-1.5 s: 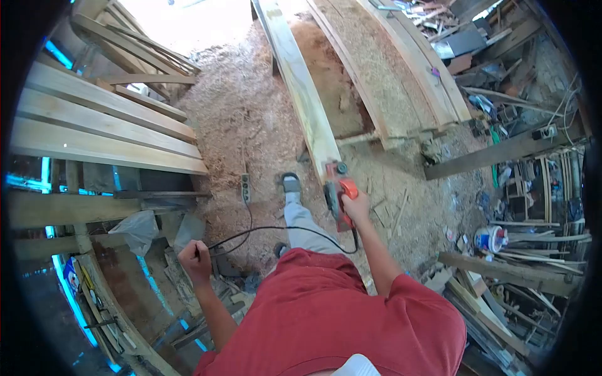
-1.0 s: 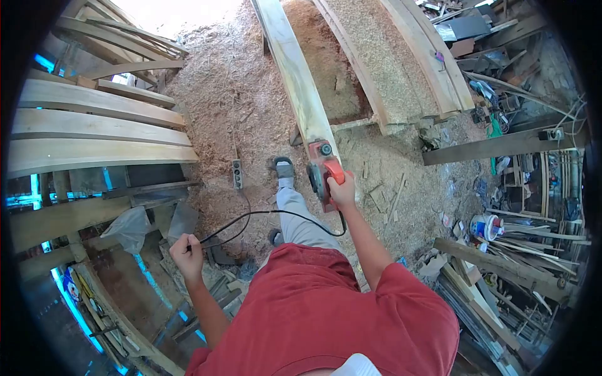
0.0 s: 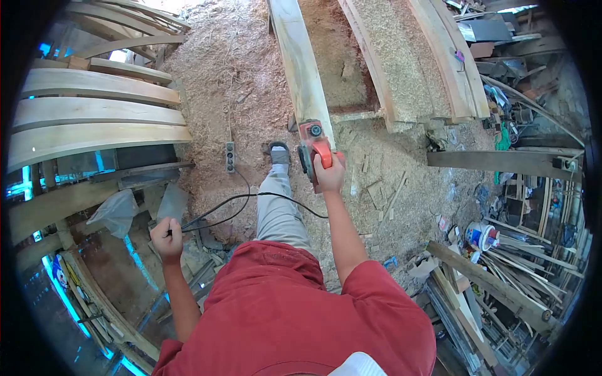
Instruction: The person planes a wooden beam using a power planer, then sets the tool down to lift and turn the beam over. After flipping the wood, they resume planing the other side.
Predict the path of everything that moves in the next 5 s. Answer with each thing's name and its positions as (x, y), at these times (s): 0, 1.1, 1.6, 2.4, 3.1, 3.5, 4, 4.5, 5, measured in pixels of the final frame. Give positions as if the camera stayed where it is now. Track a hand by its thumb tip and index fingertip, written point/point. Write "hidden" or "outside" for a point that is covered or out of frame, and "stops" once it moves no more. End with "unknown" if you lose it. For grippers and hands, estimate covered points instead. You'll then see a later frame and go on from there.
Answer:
orange electric planer: (318, 153) (343, 240) (397, 276) (368, 262) (336, 243) (328, 236) (321, 220) (316, 217) (316, 212)
black power cord: (249, 195) (247, 288) (297, 307) (321, 309) (266, 295) (240, 258) (244, 235) (248, 231) (249, 225)
left hand: (172, 218)/(169, 232) (203, 301)/(202, 299) (235, 314)/(233, 310) (266, 339)/(264, 338) (209, 315)/(208, 317) (177, 286)/(177, 286) (180, 260)/(180, 262) (184, 254)/(183, 257) (187, 251)/(187, 255)
right hand: (318, 155)/(324, 155) (350, 236)/(351, 235) (402, 272)/(401, 272) (368, 254)/(371, 256) (337, 236)/(337, 238) (331, 230)/(331, 236) (323, 220)/(322, 227) (321, 221)/(318, 225) (324, 215)/(319, 223)

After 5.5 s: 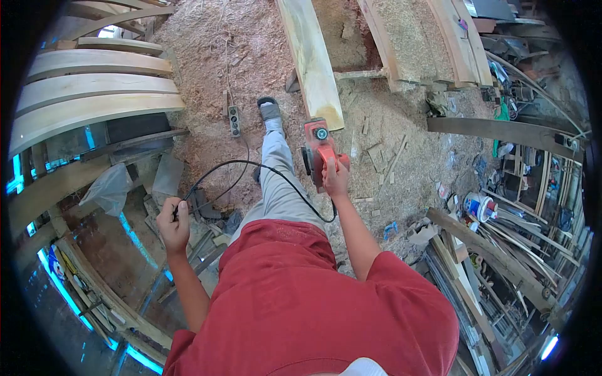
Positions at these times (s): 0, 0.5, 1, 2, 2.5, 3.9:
orange electric planer: (322, 152) (317, 137) (314, 122) (298, 59) (291, 28) outside
black power cord: (251, 163) (245, 145) (241, 122) (226, 41) (220, 9) outside
left hand: (181, 201)/(182, 208) (174, 186)/(175, 193) (166, 161)/(166, 169) (150, 64)/(147, 74) (146, 20)/(141, 28) outside
right hand: (330, 157)/(324, 168) (325, 143)/(320, 155) (321, 128)/(315, 140) (303, 61)/(302, 73) (295, 29)/(294, 41) outside

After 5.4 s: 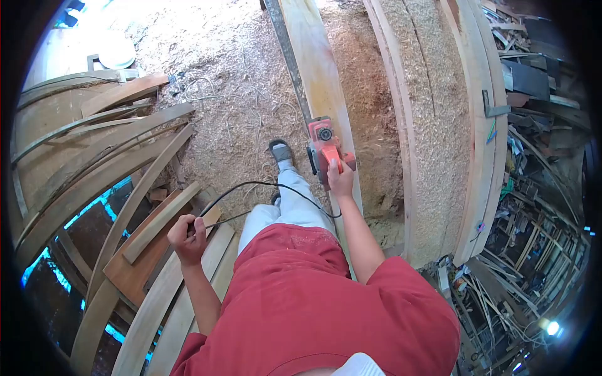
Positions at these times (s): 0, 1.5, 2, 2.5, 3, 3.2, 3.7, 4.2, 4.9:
orange electric planer: (326, 150) (301, 51) (296, 34) (289, 13) outside outside outside outside outside
black power cord: (263, 183) (223, 38) (213, 10) (210, 1) outside outside outside outside outside
left hand: (198, 217)/(196, 224) (156, 57)/(151, 62) (143, 30)/(139, 37) (138, 28)/(135, 34) (149, 8)/(145, 13) (152, 2)/(147, 7) outside outside outside
right hand: (332, 159)/(329, 166) (306, 56)/(305, 70) (301, 38)/(299, 50) (294, 15)/(293, 28) outside outside outside outside outside

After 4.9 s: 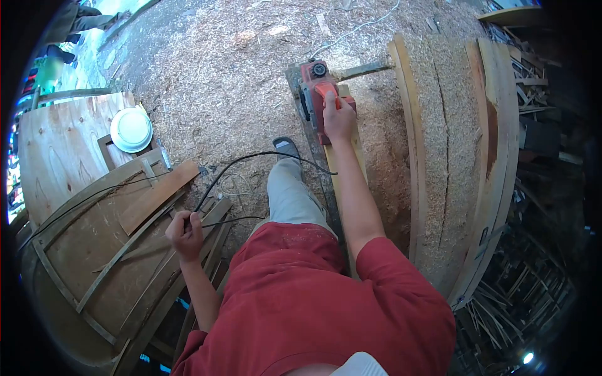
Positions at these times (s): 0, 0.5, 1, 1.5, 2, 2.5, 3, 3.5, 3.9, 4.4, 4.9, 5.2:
orange electric planer: (321, 94) (302, 25) (327, 148) (340, 348) (377, 366) (391, 371) (382, 373) (380, 375) (374, 373) (370, 375) (367, 373) (370, 367)
black power cord: (259, 153) (228, 125) (199, 263) (265, 363) (317, 375) outside outside outside outside stops
left hand: (193, 211)/(192, 218) (159, 222)/(162, 229) (158, 301)/(161, 302) (220, 364)/(219, 363) outside outside outside outside outside stops
right hand: (329, 92)/(326, 103) (320, 8)/(312, 24) (384, 153)/(350, 144) (370, 359)/(356, 346) (391, 371)/(384, 364) (401, 375)/(396, 370) (391, 375)/(387, 373) outside/(384, 375) (380, 374)/(377, 372) outside/(373, 375) (374, 373)/(370, 373) (376, 367)/(372, 367)

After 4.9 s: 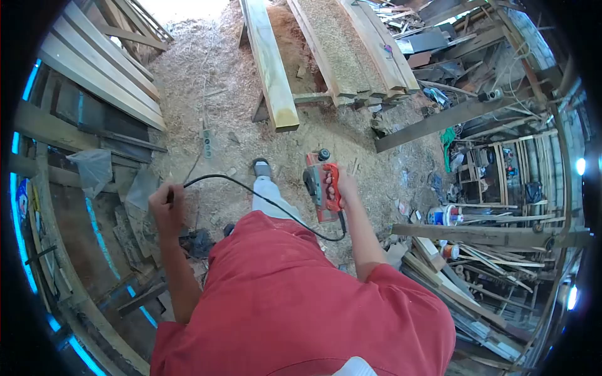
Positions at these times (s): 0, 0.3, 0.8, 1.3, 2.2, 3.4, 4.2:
orange electric planer: (323, 184) (318, 154) (312, 130) (311, 128) (303, 116) (293, 87) (287, 67)
black power cord: (256, 193) (261, 144) (276, 107) (279, 98) (264, 79) (256, 55) (254, 39)
left hand: (178, 184)/(174, 196) (190, 143)/(187, 157) (217, 105)/(213, 113) (223, 90)/(219, 99) (213, 66)/(208, 72) (211, 42)/(204, 48) (212, 28)/(206, 32)
right hand: (339, 163)/(330, 177) (332, 140)/(324, 151) (321, 126)/(317, 136) (319, 128)/(315, 137) (312, 118)/(308, 125) (302, 88)/(298, 95) (295, 67)/(292, 74)

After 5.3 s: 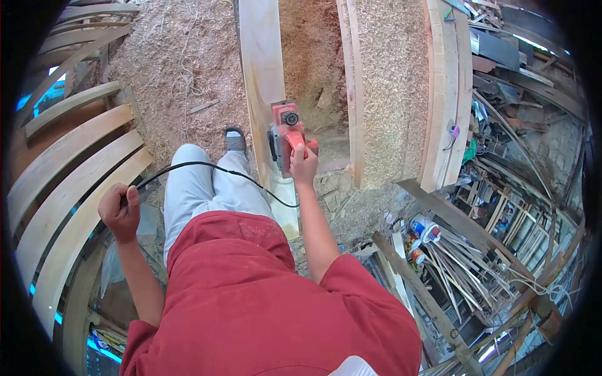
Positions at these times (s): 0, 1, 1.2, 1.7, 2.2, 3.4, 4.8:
orange electric planer: (289, 136) (280, 52) (278, 36) outside outside outside hidden
black power cord: (221, 168) (192, 31) (193, 3) outside outside hidden hidden
left hand: (132, 183)/(127, 197) (110, 37)/(100, 49) (113, 10)/(103, 20) outside unknown
right hand: (299, 144)/(292, 154) (295, 58)/(287, 72) (292, 41)/(284, 54) (291, 2)/(281, 13) outside outside unknown

